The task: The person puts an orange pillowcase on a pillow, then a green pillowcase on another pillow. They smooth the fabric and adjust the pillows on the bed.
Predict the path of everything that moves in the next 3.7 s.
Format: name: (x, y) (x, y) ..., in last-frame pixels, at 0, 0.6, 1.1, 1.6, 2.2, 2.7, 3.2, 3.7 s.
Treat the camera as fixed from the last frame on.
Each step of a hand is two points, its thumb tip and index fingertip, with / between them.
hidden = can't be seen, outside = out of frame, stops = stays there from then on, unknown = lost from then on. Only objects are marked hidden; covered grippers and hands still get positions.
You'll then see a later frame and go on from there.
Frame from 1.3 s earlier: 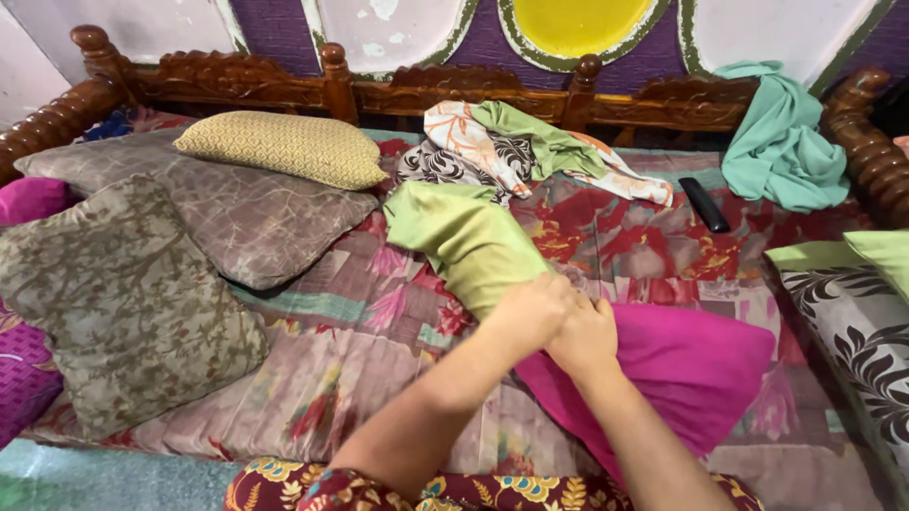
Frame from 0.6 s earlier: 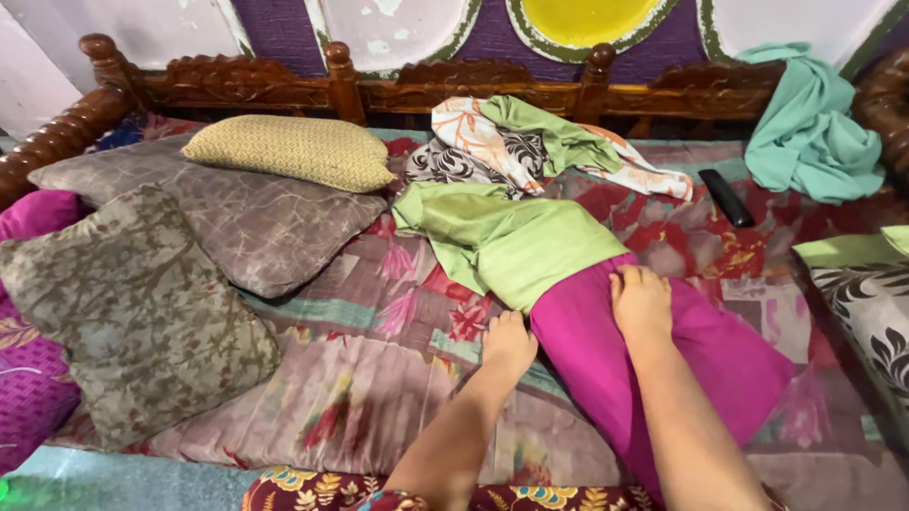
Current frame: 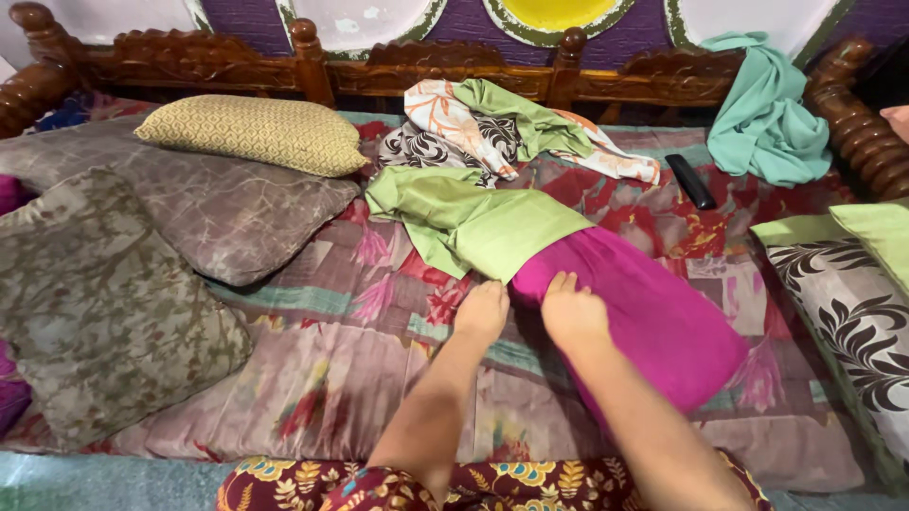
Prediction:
magenta pillow: (625, 309) (622, 309) (601, 328) (618, 239) (605, 309) (589, 313) (606, 338) (614, 346)
light green pillowcase: (476, 224) (471, 238) (474, 238) (475, 185) (464, 222) (466, 220) (481, 221) (473, 230)
left hand: (504, 289)/(499, 289) (527, 309)/(521, 303) (530, 358)/(537, 304) (556, 307)/(564, 273) (517, 294)/(500, 283) (491, 309)/(489, 307) (501, 298)/(496, 267) (560, 269)/(562, 262)
right hand: (560, 297)/(567, 271) (537, 333)/(531, 302) (612, 282)/(634, 270) (565, 289)/(574, 282) (513, 329)/(537, 273) (578, 232)/(612, 229) (552, 290)/(586, 279) (536, 305)/(561, 290)

